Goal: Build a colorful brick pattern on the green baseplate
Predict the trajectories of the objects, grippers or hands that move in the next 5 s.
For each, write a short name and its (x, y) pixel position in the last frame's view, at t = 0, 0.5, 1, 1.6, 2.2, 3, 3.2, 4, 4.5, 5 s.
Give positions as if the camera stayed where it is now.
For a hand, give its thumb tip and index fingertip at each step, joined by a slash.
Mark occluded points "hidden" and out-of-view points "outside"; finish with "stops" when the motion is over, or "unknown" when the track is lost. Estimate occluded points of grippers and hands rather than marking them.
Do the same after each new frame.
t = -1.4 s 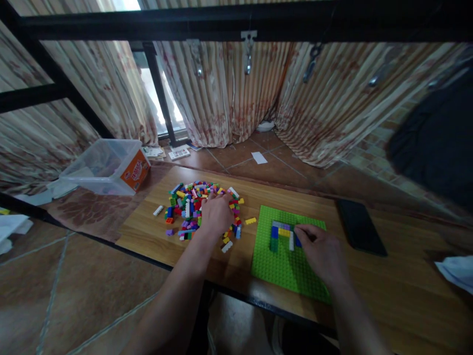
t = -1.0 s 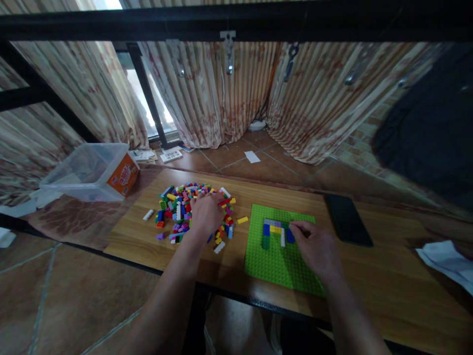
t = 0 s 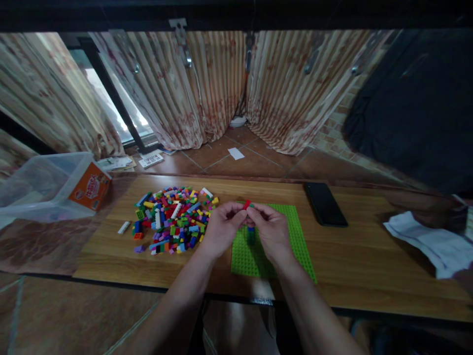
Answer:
long red brick: (247, 204) (222, 201) (198, 194) (240, 212) (272, 232) stops
left hand: (253, 212)/(252, 213) (228, 205)/(225, 207) (208, 197)/(206, 199) (245, 216)/(244, 212) (256, 220)/(259, 219) (256, 221)/(258, 223) (256, 221)/(260, 223) (280, 260)/(280, 240) (278, 260)/(275, 237) (271, 263)/(274, 236)
right hand: (248, 208)/(246, 207) (235, 213)/(236, 213) (220, 226)/(213, 221) (239, 223)/(240, 202) (272, 242)/(270, 222) (274, 231)/(273, 214) (280, 218)/(277, 211) (273, 220)/(273, 218) stops

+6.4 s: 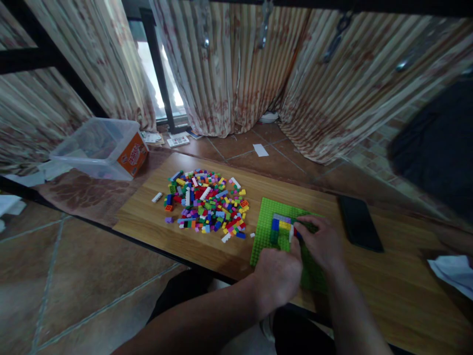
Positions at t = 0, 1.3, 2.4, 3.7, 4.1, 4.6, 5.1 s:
left hand: (300, 267)/(298, 241) (235, 193)/(237, 190) (259, 199)/(257, 213) (228, 184)/(234, 195) (228, 189)/(232, 191) (234, 192)/(239, 189) (236, 196)/(244, 197)
right hand: (297, 222)/(297, 221) (240, 216)/(242, 207) (265, 199)/(256, 211) (250, 197)/(244, 199) (241, 197)/(232, 193) (239, 197)/(236, 195) (239, 201)/(240, 202)

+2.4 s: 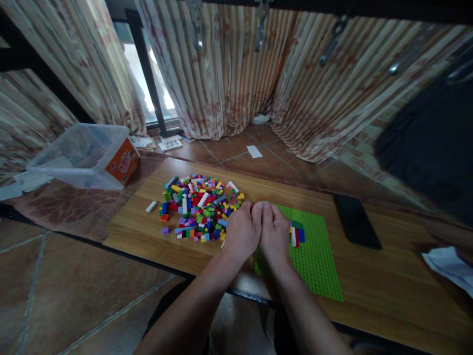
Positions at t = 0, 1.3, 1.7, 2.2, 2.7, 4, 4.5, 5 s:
left hand: (260, 204)/(258, 218) (228, 189)/(234, 200) (228, 194)/(231, 196) (234, 197)/(238, 194) (236, 201)/(244, 202) (165, 191)/(160, 184) (171, 191)/(172, 187) (175, 192)/(181, 185)
right hand: (266, 203)/(258, 216) (251, 202)/(244, 204) (242, 202)/(232, 198) (239, 202)/(236, 200) (240, 207)/(240, 208) (241, 213)/(240, 212) (243, 212)/(241, 211) (245, 212)/(242, 210)

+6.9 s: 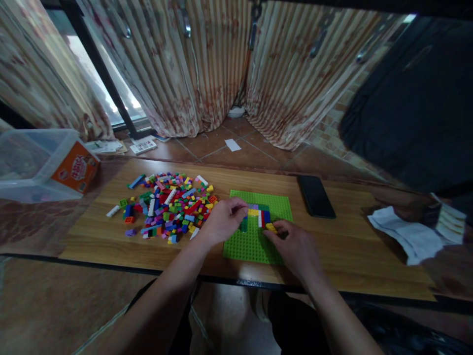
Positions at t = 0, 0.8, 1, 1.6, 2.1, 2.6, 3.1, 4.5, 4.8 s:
left hand: (248, 211)/(250, 213) (245, 212)/(249, 215) (246, 213)/(251, 217) (266, 242)/(270, 235) (263, 239)/(269, 236) (253, 223)/(260, 218) (222, 193)/(227, 187) (173, 188)/(179, 183) (147, 191)/(152, 188)
right hand: (266, 229)/(270, 228) (274, 223)/(274, 227) (271, 224)/(271, 229) (270, 224)/(270, 228) (270, 223)/(268, 228) (277, 213)/(276, 221) (275, 204)/(275, 212) (212, 218)/(207, 214) (204, 223)/(199, 218)

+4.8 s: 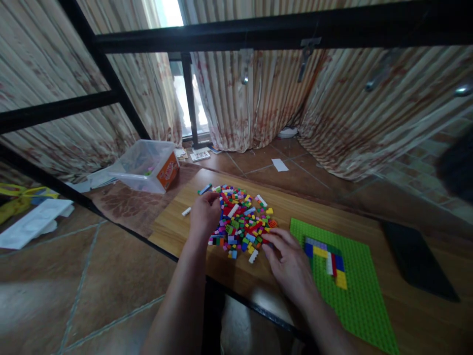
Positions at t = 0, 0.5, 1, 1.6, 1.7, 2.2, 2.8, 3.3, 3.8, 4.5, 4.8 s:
small lime green brick: hidden hidden hidden hidden hidden hidden (287, 236) (330, 264) (330, 275) stops
left hand: (219, 200)/(221, 197) (233, 226)/(238, 223) (236, 221)/(236, 223) (238, 220)/(235, 212) (237, 222)/(237, 212) (237, 217)/(236, 212) (291, 228)/(287, 235) (315, 242)/(312, 256) (322, 271)/(334, 263) (327, 277)/(338, 258) (328, 277)/(338, 258)
right hand: (267, 245)/(261, 238) (267, 243)/(262, 237) (271, 243)/(264, 238) (270, 246)/(261, 242) (265, 246)/(257, 245) (265, 247)/(257, 246) (290, 244)/(284, 234) (338, 271)/(331, 262) (340, 280)/(333, 274) (358, 276)/(351, 276) (346, 275)/(342, 278)

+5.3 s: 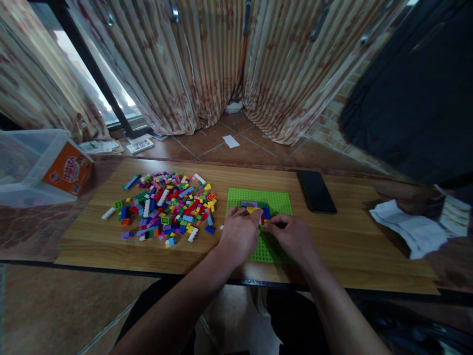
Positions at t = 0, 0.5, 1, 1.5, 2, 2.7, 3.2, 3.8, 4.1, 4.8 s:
left hand: (257, 231)/(262, 215) (256, 231)/(260, 219) (234, 205)/(240, 197) (226, 201)/(232, 194) (192, 179)/(189, 173) (158, 177)/(158, 172) (131, 177)/(132, 173) (121, 179)/(125, 175) (124, 178)/(127, 176) (153, 179)/(153, 177)
right hand: (268, 223)/(267, 227) (267, 224)/(266, 227) (265, 227)/(266, 228) (265, 227)/(266, 229) (280, 207)/(281, 210) (197, 250)/(195, 256) (171, 249)/(170, 240) (175, 243)/(173, 240) (175, 241)/(178, 232) (189, 217)/(191, 220)

